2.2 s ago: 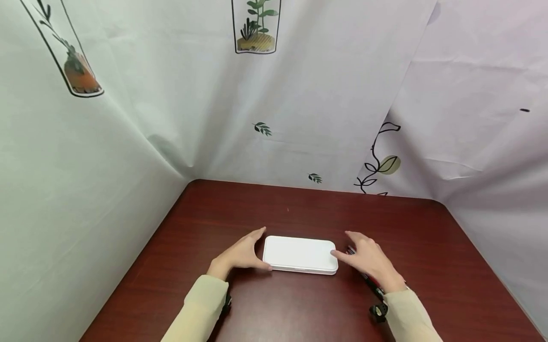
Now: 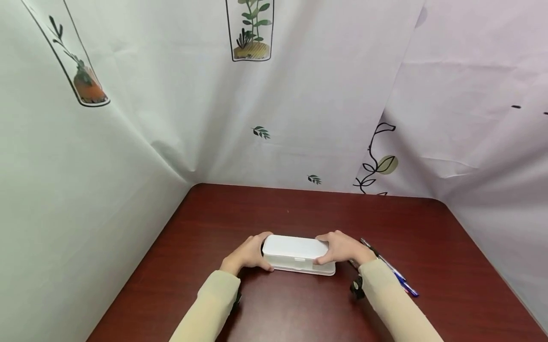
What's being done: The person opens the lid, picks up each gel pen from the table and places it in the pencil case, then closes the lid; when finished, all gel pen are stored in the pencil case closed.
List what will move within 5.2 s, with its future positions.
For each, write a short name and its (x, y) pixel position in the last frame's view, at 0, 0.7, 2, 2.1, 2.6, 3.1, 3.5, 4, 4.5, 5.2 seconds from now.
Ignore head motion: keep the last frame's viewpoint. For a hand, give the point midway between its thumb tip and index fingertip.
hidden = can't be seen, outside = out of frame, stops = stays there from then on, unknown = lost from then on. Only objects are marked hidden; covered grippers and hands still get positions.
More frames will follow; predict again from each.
white pencil case: (298, 255) (300, 251) (300, 243) stops
black gel pen: (382, 259) (382, 259) (382, 259) (382, 259) (382, 259) (382, 259) (382, 259) (380, 258) (372, 253) (334, 247)
right hand: (311, 255) (323, 234) (328, 214) (330, 213) (356, 227) (377, 252) (382, 261) (381, 262) (368, 255) (330, 251)

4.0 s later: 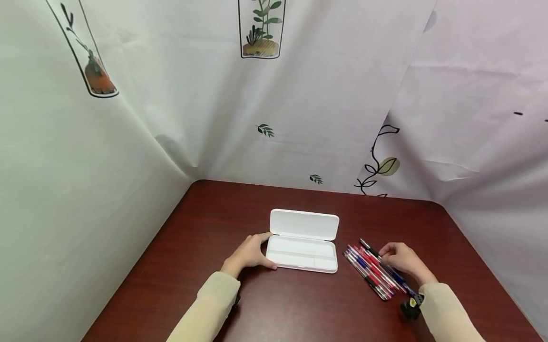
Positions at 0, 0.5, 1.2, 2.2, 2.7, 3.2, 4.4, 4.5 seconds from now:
black gel pen: (381, 258) (373, 253) (336, 247) (303, 250) stops
right hand: (382, 262) (369, 255) (333, 250) (301, 254) (301, 253) (323, 245) (378, 259) (380, 261)

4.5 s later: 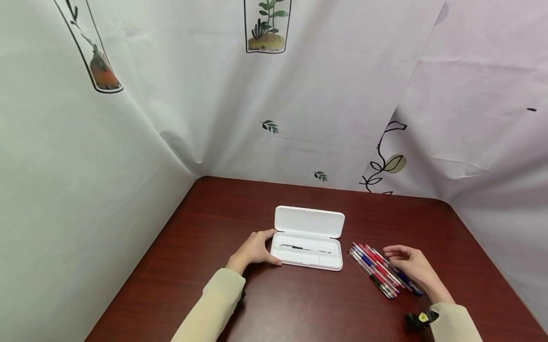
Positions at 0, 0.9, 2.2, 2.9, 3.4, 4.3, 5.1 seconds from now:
blue gel pen: (396, 270) (397, 270) (357, 248) (335, 242) (319, 241) (307, 240) (308, 240)
right hand: (385, 259) (390, 267) (353, 246) (329, 243) (312, 244) (302, 246) (316, 245)

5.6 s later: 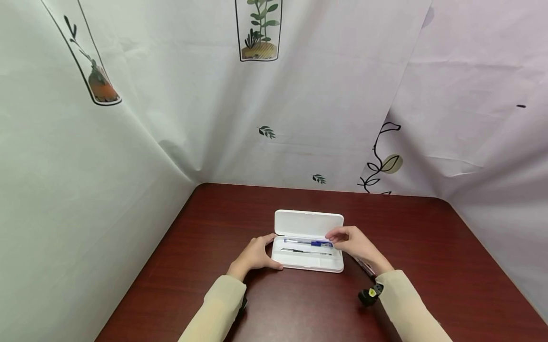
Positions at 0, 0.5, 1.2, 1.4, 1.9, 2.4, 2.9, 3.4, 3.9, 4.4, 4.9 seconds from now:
red gel pen: (389, 269) (389, 269) (389, 269) (389, 269) (389, 269) (389, 267) (382, 261) (369, 257) (348, 253) (334, 249) (319, 247)
right hand: (329, 245) (344, 248) (366, 253) (373, 257) (382, 265) (382, 264) (374, 258) (359, 256) (338, 253) (325, 250) (310, 249)

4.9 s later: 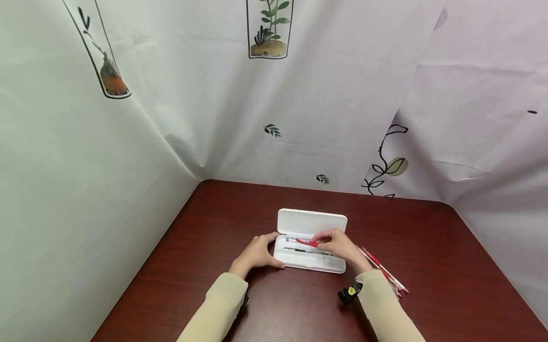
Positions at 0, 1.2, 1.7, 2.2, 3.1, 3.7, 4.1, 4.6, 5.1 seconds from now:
red gel pen: (322, 247) (310, 249) stops
red gel pen: (385, 270) (385, 270) (385, 270) (385, 270) (385, 270) (385, 270) (384, 267) (378, 258) (356, 251)
right hand: (313, 248) (307, 249) (314, 247) (330, 248) (359, 252) (378, 265) (379, 266) (371, 258) (347, 253)

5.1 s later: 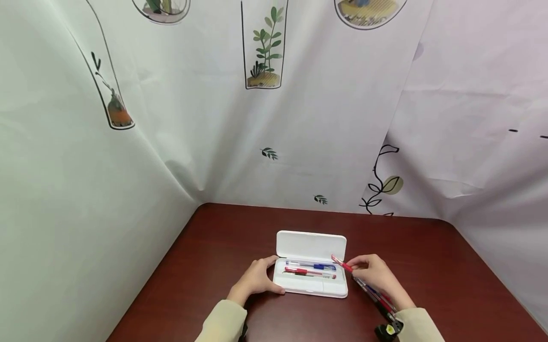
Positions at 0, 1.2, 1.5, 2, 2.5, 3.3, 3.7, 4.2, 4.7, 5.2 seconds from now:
red gel pen: (357, 273) (314, 273) stops
right hand: (349, 275) (310, 277) (307, 280) (310, 276) (321, 275) (353, 278) (366, 283) (376, 289) (377, 292) (375, 288)

